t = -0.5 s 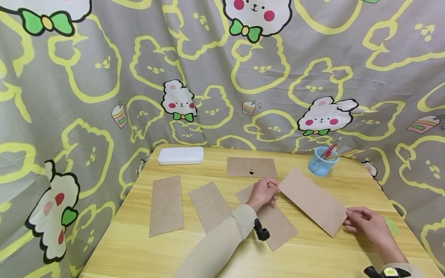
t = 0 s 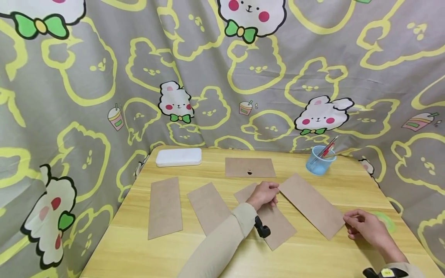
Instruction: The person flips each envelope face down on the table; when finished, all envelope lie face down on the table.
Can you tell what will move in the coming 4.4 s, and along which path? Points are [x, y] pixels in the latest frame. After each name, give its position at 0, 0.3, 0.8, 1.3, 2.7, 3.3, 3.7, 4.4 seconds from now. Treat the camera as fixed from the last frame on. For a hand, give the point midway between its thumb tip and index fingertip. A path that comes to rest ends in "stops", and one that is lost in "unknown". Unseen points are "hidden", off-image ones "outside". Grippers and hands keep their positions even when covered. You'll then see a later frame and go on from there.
brown paper envelope: [312, 205] [310, 206] [330, 208] stops
left hand: [281, 190] [281, 190] [270, 186] [247, 174] [227, 168] [227, 169] [226, 168] [223, 170]
right hand: [347, 218] [347, 219] [340, 199] [315, 178] [276, 163] [276, 169] [275, 171] [275, 173]

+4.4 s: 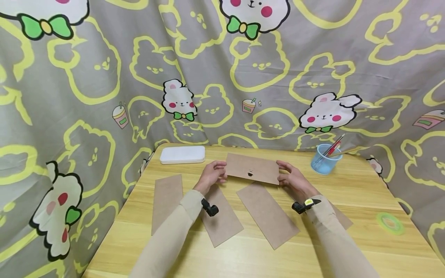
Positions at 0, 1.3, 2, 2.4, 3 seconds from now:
left hand: [226, 168] [218, 171] [218, 164] [219, 159] [220, 158]

